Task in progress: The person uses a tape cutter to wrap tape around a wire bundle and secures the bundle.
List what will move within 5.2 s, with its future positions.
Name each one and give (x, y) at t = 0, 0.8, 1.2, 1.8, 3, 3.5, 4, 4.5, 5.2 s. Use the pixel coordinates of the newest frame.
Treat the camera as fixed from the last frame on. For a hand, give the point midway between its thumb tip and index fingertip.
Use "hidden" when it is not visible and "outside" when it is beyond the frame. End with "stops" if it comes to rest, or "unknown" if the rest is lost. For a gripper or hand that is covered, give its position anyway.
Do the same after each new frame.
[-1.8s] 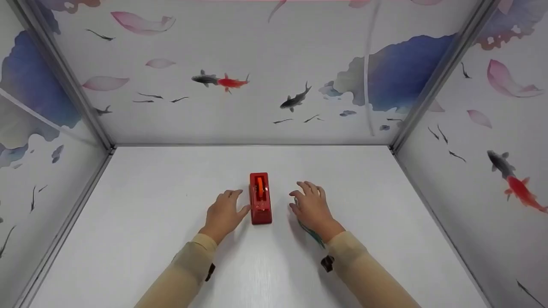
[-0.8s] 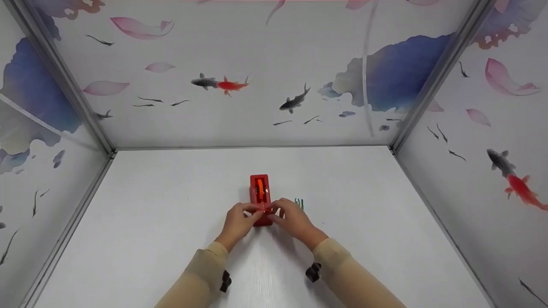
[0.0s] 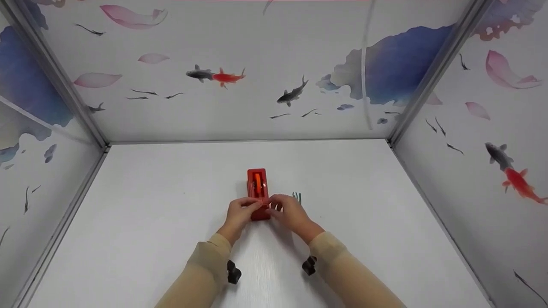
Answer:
green wire bundle: (298, 198) (298, 198) (298, 198) (298, 198) (298, 198) (298, 198) (298, 198) (310, 212) (309, 214)
clear tape strip: (261, 198) (262, 198) (261, 203) (260, 210) (261, 219) stops
left hand: (266, 203) (267, 202) (265, 210) (266, 220) (267, 229) stops
right hand: (270, 208) (270, 208) (269, 210) (269, 210) (288, 210) (302, 211) (307, 221) (308, 223) (311, 224)

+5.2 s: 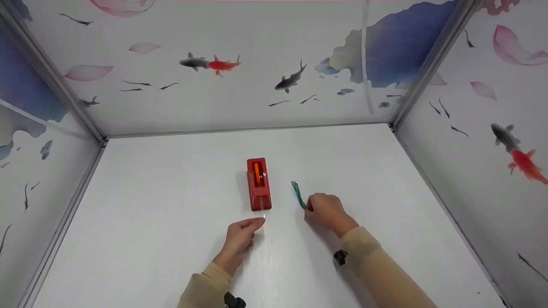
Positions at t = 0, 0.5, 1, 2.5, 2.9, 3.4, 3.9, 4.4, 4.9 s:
green wire bundle: (306, 208) (307, 207) (305, 203) (307, 211) (303, 217) (301, 218) (277, 213) (257, 208) (260, 206)
right hand: (313, 212) (314, 208) (311, 207) (310, 215) (304, 223) (301, 226) (277, 220) (270, 214) (269, 212)

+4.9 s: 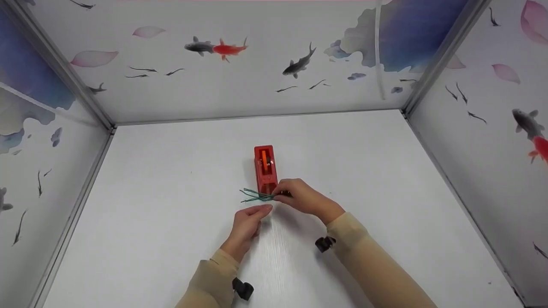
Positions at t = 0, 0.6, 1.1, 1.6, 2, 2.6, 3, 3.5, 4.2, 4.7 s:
left hand: (275, 206) (276, 211) (263, 196) (262, 200) (263, 199) (266, 200) stops

